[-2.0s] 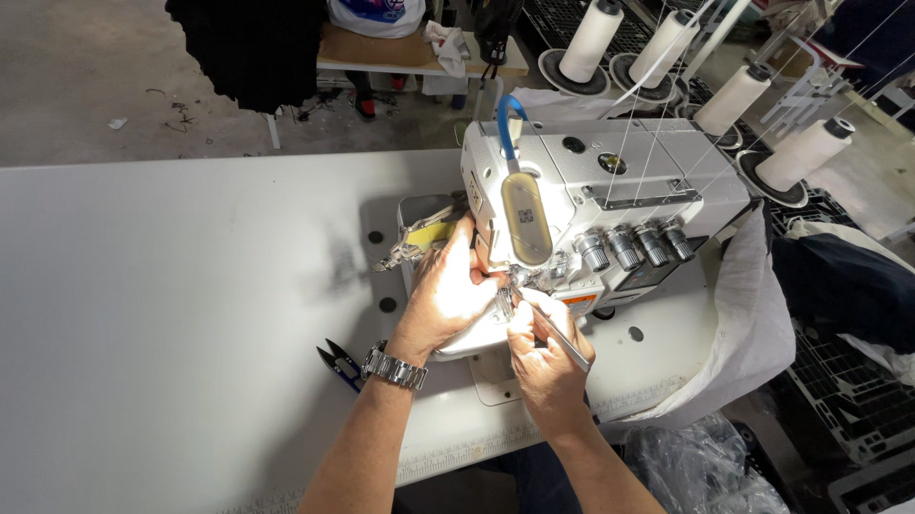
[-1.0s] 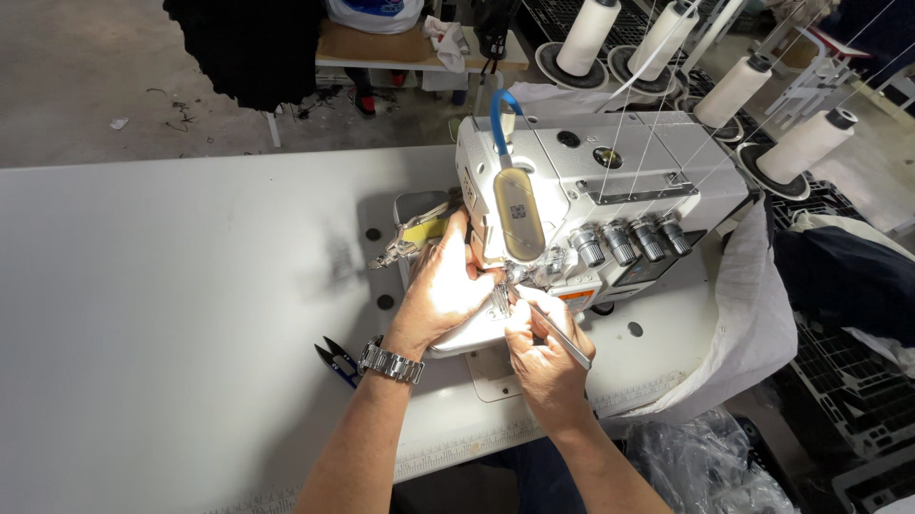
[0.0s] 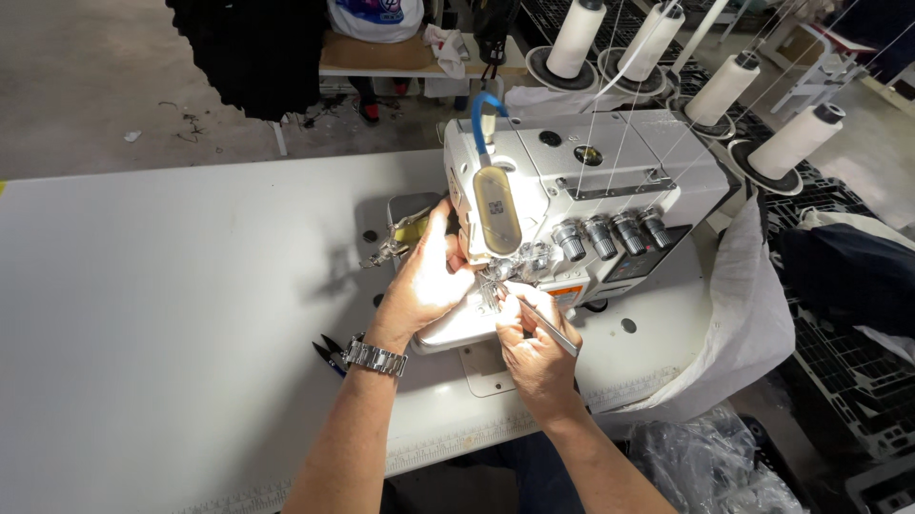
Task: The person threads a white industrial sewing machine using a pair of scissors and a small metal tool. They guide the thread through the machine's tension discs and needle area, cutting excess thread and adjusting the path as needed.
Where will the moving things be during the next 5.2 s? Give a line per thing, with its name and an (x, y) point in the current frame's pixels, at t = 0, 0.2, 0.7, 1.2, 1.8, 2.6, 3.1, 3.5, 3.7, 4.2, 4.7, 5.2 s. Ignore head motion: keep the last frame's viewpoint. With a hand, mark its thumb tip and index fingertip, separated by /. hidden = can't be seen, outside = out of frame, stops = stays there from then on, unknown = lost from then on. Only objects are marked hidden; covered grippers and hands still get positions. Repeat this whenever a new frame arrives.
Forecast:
metal tweezers: (543, 321) (542, 320) (542, 320) (542, 317) (542, 319) (542, 316) (543, 317) (541, 321) (542, 325) (531, 329) (535, 328) (579, 352)
left hand: (469, 271)/(455, 199) (463, 268)/(451, 204) (465, 259)/(470, 254) (462, 266)/(473, 270) (442, 230)/(421, 179) (488, 275)/(443, 197) (480, 272)/(442, 198) (477, 270)/(458, 205) (482, 270)/(463, 213) (476, 269)/(463, 239) (482, 267)/(463, 242) (477, 269)/(462, 247)
right hand: (510, 299)/(511, 297) (512, 299)/(513, 296) (512, 300)/(511, 296) (513, 302)/(515, 297) (509, 302)/(511, 295) (510, 300)/(514, 292) (513, 301)/(516, 293) (507, 302)/(511, 292) (503, 303)/(508, 291) (506, 306)/(505, 292) (509, 302)/(508, 289) (547, 331)/(548, 314)

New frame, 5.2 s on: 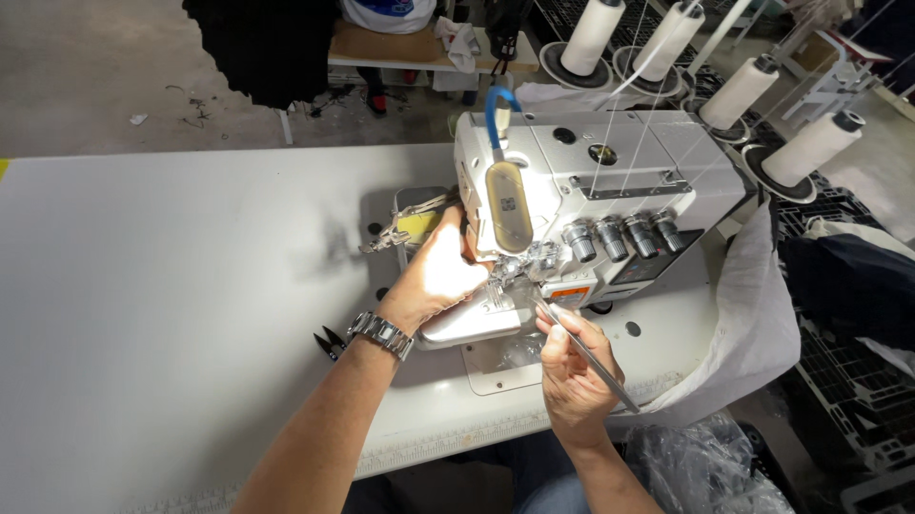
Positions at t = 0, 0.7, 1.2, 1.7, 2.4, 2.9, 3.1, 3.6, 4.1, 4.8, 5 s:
metal tweezers: (589, 356) (604, 367) (584, 364) (541, 332) (523, 346) (534, 334) (536, 338) (538, 342) (529, 335) stops
left hand: (486, 266)/(472, 243) (497, 263)/(483, 226) (490, 263)/(481, 227) (480, 292)/(452, 231) (465, 251)/(448, 185) (501, 262)/(481, 234) (499, 263)/(485, 224) (494, 264)/(487, 217) (491, 267)/(485, 227) (494, 269)/(481, 238) (488, 268)/(479, 240)
right hand: (557, 332)/(559, 316) (575, 349)/(576, 334) (550, 341)/(550, 325) (517, 313)/(522, 296) (504, 320)/(502, 300) (507, 313)/(510, 291) (510, 314)/(511, 291) (513, 321)/(522, 299) (504, 315)/(511, 290) stops

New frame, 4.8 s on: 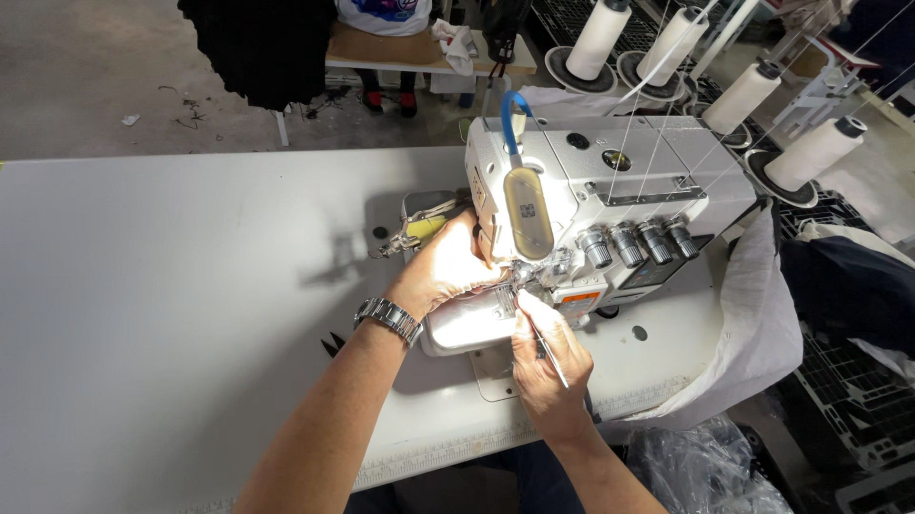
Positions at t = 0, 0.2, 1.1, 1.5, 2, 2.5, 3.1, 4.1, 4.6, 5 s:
left hand: (508, 274)/(494, 243) (502, 273)/(492, 244) (505, 271)/(494, 244) (501, 276)/(480, 256) (502, 272)/(491, 244) (502, 269)/(491, 236) (502, 271)/(491, 239) (505, 270)/(496, 242) stops

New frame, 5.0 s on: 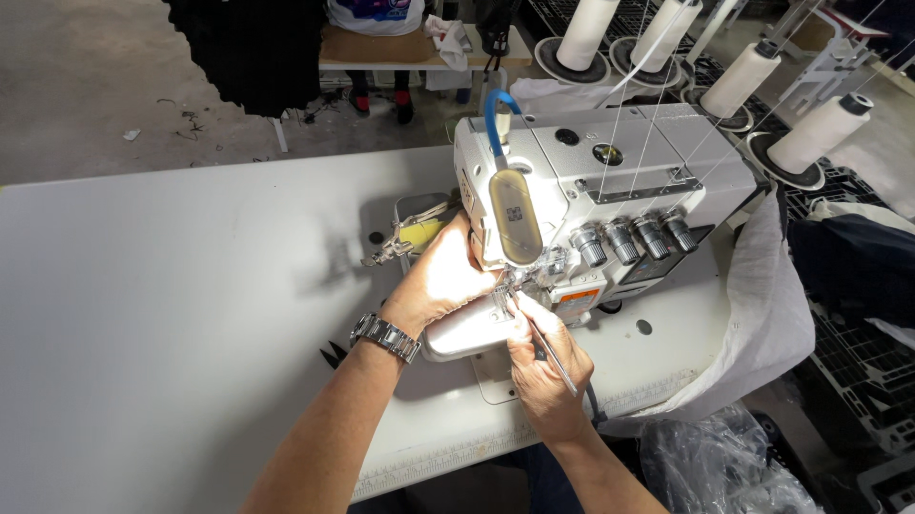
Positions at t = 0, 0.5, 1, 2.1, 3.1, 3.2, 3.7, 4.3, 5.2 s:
metal tweezers: (546, 347) (547, 346) (549, 348) (543, 354) (542, 344) (543, 342) (552, 341) (565, 348) (612, 375)
white sewing thread: hidden hidden hidden (485, 287) hidden hidden hidden hidden (456, 281)
left hand: (498, 276)/(495, 242) (496, 274)/(495, 239) (484, 275)/(472, 247) (479, 260)/(446, 175) (499, 269)/(467, 178) (499, 269)/(469, 179) (498, 274)/(475, 188) (496, 276)/(483, 236) (407, 235)/(370, 199)
right hand: (525, 321)/(525, 302) (523, 322)/(524, 302) (524, 322)/(525, 300) (523, 329)/(525, 309) (519, 317)/(517, 301) (519, 314)/(517, 299) (522, 316)/(521, 297) (534, 325)/(533, 308) (576, 360)/(575, 344)

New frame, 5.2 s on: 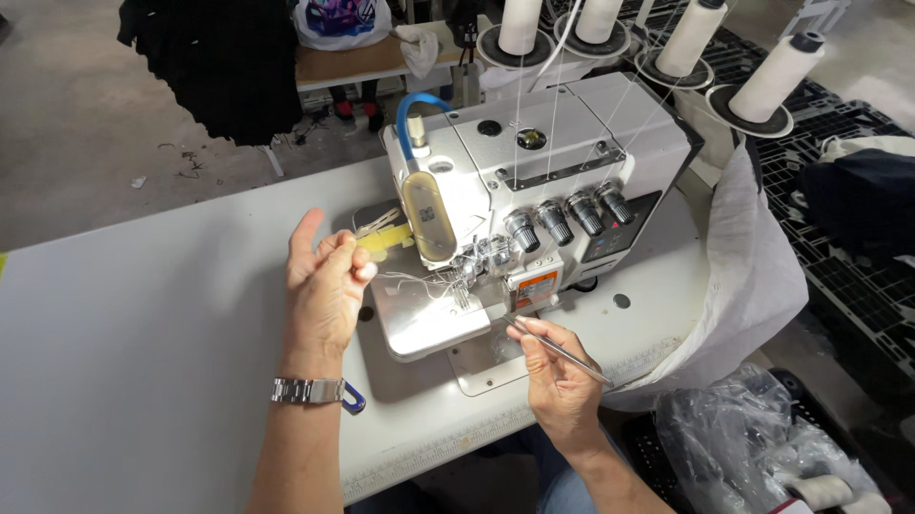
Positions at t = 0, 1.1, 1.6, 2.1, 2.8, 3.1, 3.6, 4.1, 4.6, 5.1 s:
metal tweezers: (562, 351) (579, 359) (540, 351) (522, 336) (494, 351) (556, 329) (490, 349) (514, 392) (508, 387) (605, 434)
white sewing thread: (412, 280) (398, 288) (433, 277) (419, 281) (437, 288) (496, 283) (458, 316) (469, 350) (460, 356) (465, 319)
left hand: (351, 243)/(318, 213) (335, 300)/(336, 307) (440, 291)/(418, 267) (378, 281)/(394, 281) (414, 300)/(412, 278) (433, 275)/(428, 278) (400, 241)/(393, 247) (416, 309)/(430, 288) (437, 300)/(429, 297) (496, 358)/(505, 351)
right hand: (526, 341)/(524, 326) (544, 351)/(540, 335) (509, 337)/(512, 320) (495, 324)/(493, 308) (468, 335)/(452, 339) (527, 311)/(512, 314) (470, 360)/(451, 361) (492, 394)/(472, 399) (479, 392)/(461, 397) (565, 451)/(556, 463)

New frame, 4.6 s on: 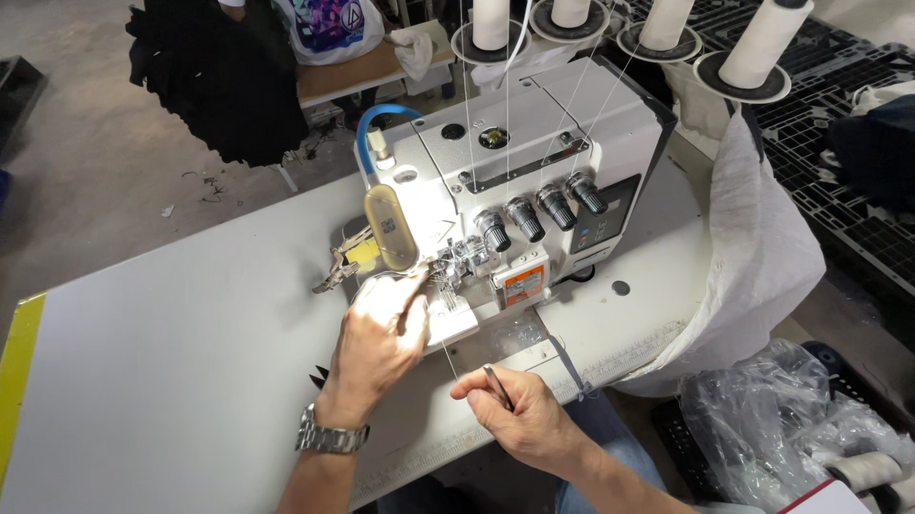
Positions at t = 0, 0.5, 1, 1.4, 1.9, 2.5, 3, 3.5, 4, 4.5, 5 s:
metal tweezers: (500, 390) (600, 432) (636, 397) (460, 398) (318, 398) (544, 435) (496, 404) (496, 385) (523, 330) (530, 362) (489, 443)
blue thread snips: (320, 378) (320, 378) (320, 378) (320, 378) (396, 390) (513, 408) (467, 360) (479, 380) (508, 303) (508, 360) (471, 358)
white sewing thread: (452, 363) (452, 326) (453, 332) (446, 326) (452, 308) (446, 305) (445, 304) (445, 305) (468, 313) (447, 297) (447, 302)
left hand: (424, 310)/(417, 307) (481, 364)/(491, 356) (497, 390)/(496, 403) (495, 381)/(480, 393) (451, 351)/(454, 349) (441, 325)/(440, 329) (437, 322)/(431, 343) (438, 316)/(441, 312) (459, 330)/(467, 317) (440, 303)/(448, 312) (442, 312)/(447, 323)
right hand: (472, 397)/(455, 403) (560, 451)/(552, 463) (607, 416)/(594, 419) outside/(348, 495) (343, 429)/(329, 399) (505, 413)/(481, 414) (459, 344)/(455, 373) (468, 337)/(452, 362) (477, 310)/(495, 331) (512, 319)/(483, 343) (469, 325)/(454, 361)

